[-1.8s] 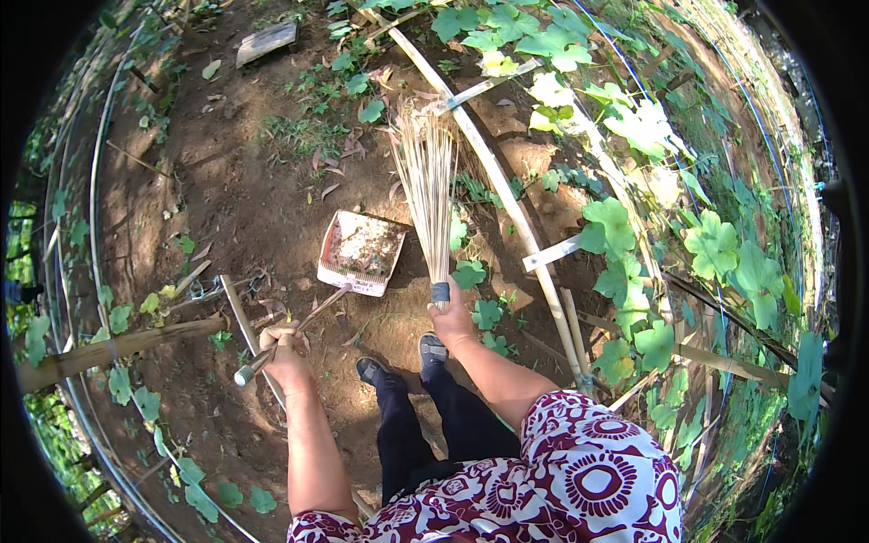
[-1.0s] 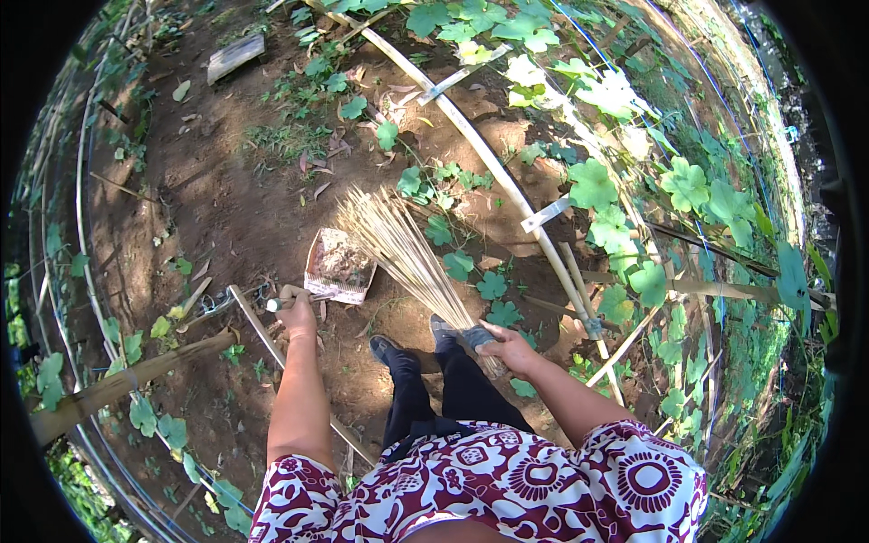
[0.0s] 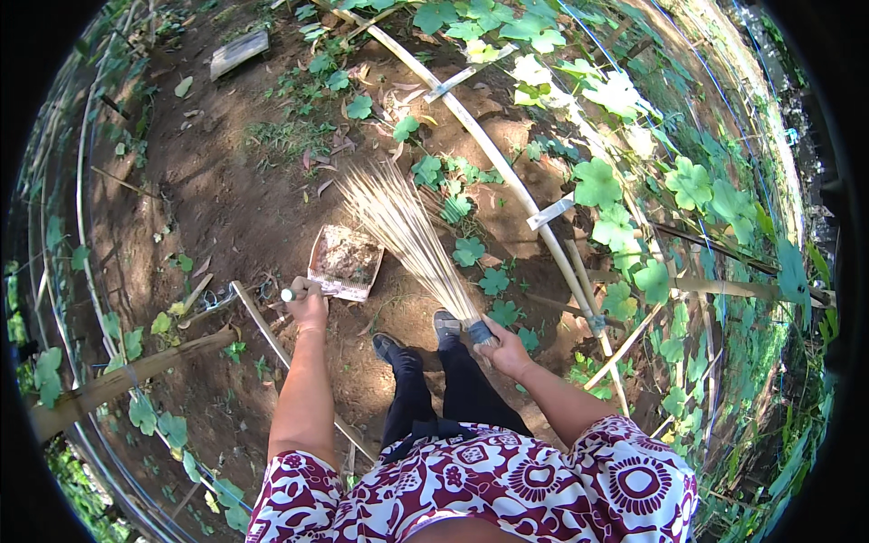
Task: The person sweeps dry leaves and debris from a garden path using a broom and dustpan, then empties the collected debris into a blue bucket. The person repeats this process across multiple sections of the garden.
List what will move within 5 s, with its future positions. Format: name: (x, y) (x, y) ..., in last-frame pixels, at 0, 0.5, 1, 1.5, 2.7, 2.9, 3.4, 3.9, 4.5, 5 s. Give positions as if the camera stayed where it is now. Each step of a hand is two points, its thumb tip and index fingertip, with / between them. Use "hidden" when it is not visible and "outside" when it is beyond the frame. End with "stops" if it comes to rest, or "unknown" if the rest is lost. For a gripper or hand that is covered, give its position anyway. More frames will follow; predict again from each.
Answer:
stick broom: (414, 251) (387, 272) (376, 241) (368, 292) (324, 308) (334, 333) (315, 281) (296, 217) (287, 170) (358, 153)
long-handled white dustpan: (344, 265) (326, 275) (326, 276) (357, 359) (351, 418) (342, 408) (330, 384) (311, 358) (285, 263) (259, 178)
left hand: (315, 286)/(313, 293) (312, 292)/(313, 296) (321, 321)/(323, 320) (400, 448)/(404, 450) (394, 486)/(397, 488) (382, 479)/(385, 480) (363, 464)/(364, 468) (336, 445)/(337, 447) (293, 380)/(297, 386) (203, 269)/(202, 271)
right hand: (477, 346)/(484, 316) (460, 315)/(453, 296) (441, 262)/(436, 256) (450, 282)/(454, 290) (350, 285)/(353, 296) (385, 322)/(391, 330) (368, 269)/(371, 280) (325, 188)/(324, 199) (332, 189)/(331, 193) (431, 190)/(433, 199)

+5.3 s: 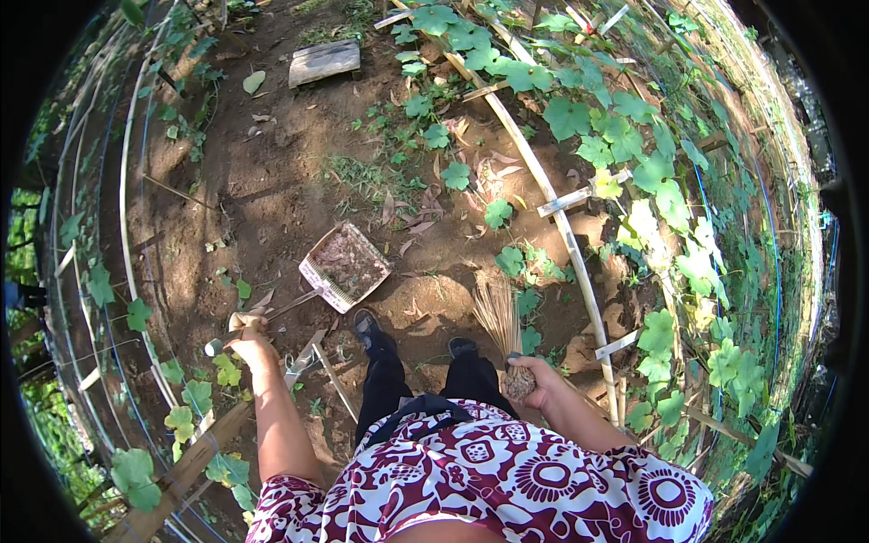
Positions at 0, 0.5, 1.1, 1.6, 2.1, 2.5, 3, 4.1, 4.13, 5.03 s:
stick broom: (504, 330) (390, 245) (396, 304) (438, 267) (391, 242) (515, 263) (518, 219) (441, 177) (443, 173) (465, 159)
long-handled white dustpan: (345, 267) (303, 236) (307, 237) (307, 236) (310, 234) (312, 229) (344, 200) (347, 198) stops
left hand: (257, 321)/(255, 323) (244, 241)/(242, 243) (262, 236)/(254, 241) (271, 241)/(266, 247) (270, 235)/(263, 239) (271, 225)/(265, 229) (284, 212)/(278, 213) (290, 211)/(287, 212) (290, 210)/(287, 211) (293, 206)/(292, 206)
right hand: (511, 358)/(508, 362) (367, 265)/(367, 271) (392, 295)/(386, 300) (428, 327)/(427, 332) (384, 298)/(389, 297) (488, 285)/(489, 289) (500, 267)/(508, 269) (473, 261)/(482, 247) (482, 264)/(490, 250) (468, 210)/(477, 206)

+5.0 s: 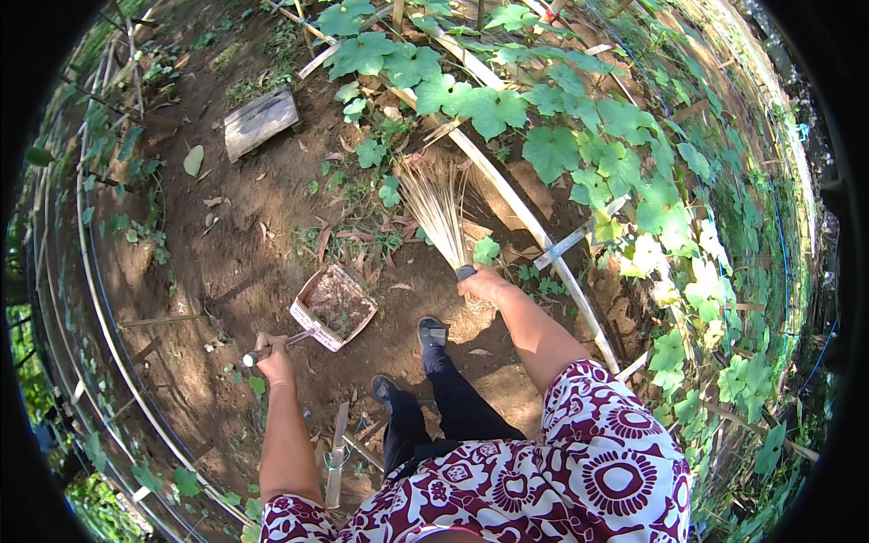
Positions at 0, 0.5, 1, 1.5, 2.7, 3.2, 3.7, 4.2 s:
stick broom: (444, 228) (428, 259) (431, 265) (448, 328) (357, 348) (348, 188) (383, 282) (369, 322)
long-handled white dustpan: (333, 307) (331, 314) (329, 319) (315, 334) (298, 334) (301, 323) (301, 319) (304, 333)
left hand: (279, 341)/(279, 345) (283, 337)/(277, 343) (277, 349)/(275, 353) (238, 371)/(237, 376) (277, 361)/(277, 367) (271, 366)/(273, 370) (269, 363)/(271, 366) (277, 376)/(279, 378)
right hand: (461, 290)/(469, 277) (458, 336)/(457, 318) (453, 361)/(469, 327) (474, 406)/(479, 376) (423, 405)/(418, 377) (394, 228)/(393, 217) (454, 323)/(448, 299) (418, 376)/(417, 357)

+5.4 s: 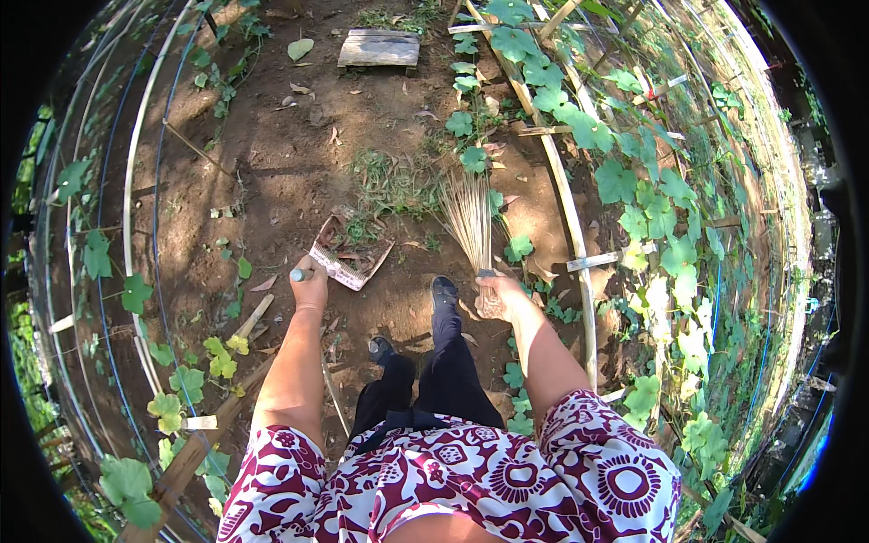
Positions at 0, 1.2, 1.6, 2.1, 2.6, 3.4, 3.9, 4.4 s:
stick broom: (474, 235) (401, 224) (409, 267) (427, 296) (418, 274) (463, 122) (437, 142) (406, 120)
long-handled white dustpan: (350, 252) (349, 228) (351, 244) (355, 272) (350, 268) (350, 199) (360, 169) (376, 123)
left hand: (320, 267)/(317, 272) (317, 274)/(318, 277) (314, 302)/(315, 303) (342, 317)/(341, 321) (343, 307)/(346, 310) (302, 271)/(305, 268) (295, 212)/(296, 207) (273, 156)/(270, 148)
right hand: (478, 280)/(478, 277) (456, 279)/(449, 249) (499, 324)/(483, 291) (443, 353)/(440, 343) (439, 326)/(436, 312) (479, 151)/(482, 155) (501, 189)/(490, 182) (449, 202)/(458, 187)

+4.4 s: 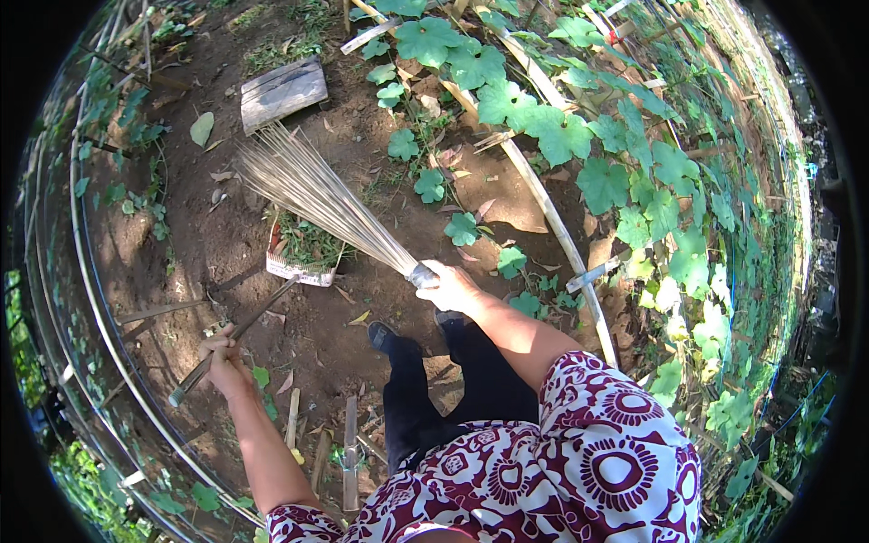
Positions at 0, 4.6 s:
stick broom: (337, 212) (392, 175)
long-handled white dustpan: (306, 246) (325, 200)
left hand: (229, 348)/(222, 346) (149, 163)/(154, 164)
right hand: (422, 293)/(426, 262) (524, 231)/(531, 231)

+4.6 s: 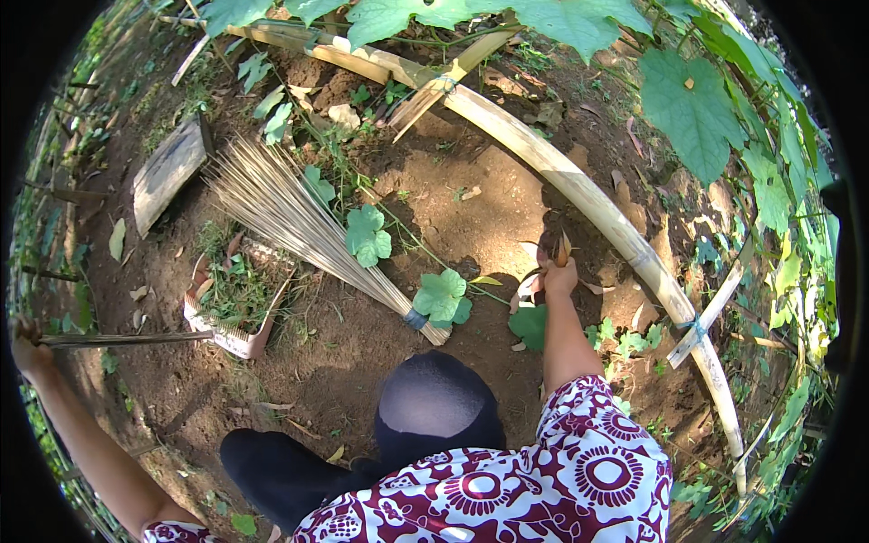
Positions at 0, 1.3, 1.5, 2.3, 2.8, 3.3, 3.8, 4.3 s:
stick broom: (319, 242) (319, 242) (319, 242) (321, 225) (328, 237) (291, 197) (292, 363) (228, 470)
long-handled white dustpan: (238, 301) (215, 306) (218, 306) (209, 306) (142, 307) (119, 347) (127, 431) (135, 455)
handful of dry leaves: (546, 265) (232, 297) (232, 297) (232, 297) (232, 297) (232, 297) (232, 297) hidden
trailing green vine: (401, 258) (375, 233) (418, 188) (368, 292) stops
right hand: (545, 259)/(556, 255) (404, 193)/(405, 194) (442, 165)/(443, 165) (408, 312)/(419, 289) (398, 341)/(417, 323) (357, 326)/(373, 281) (436, 516)/(423, 444) outside

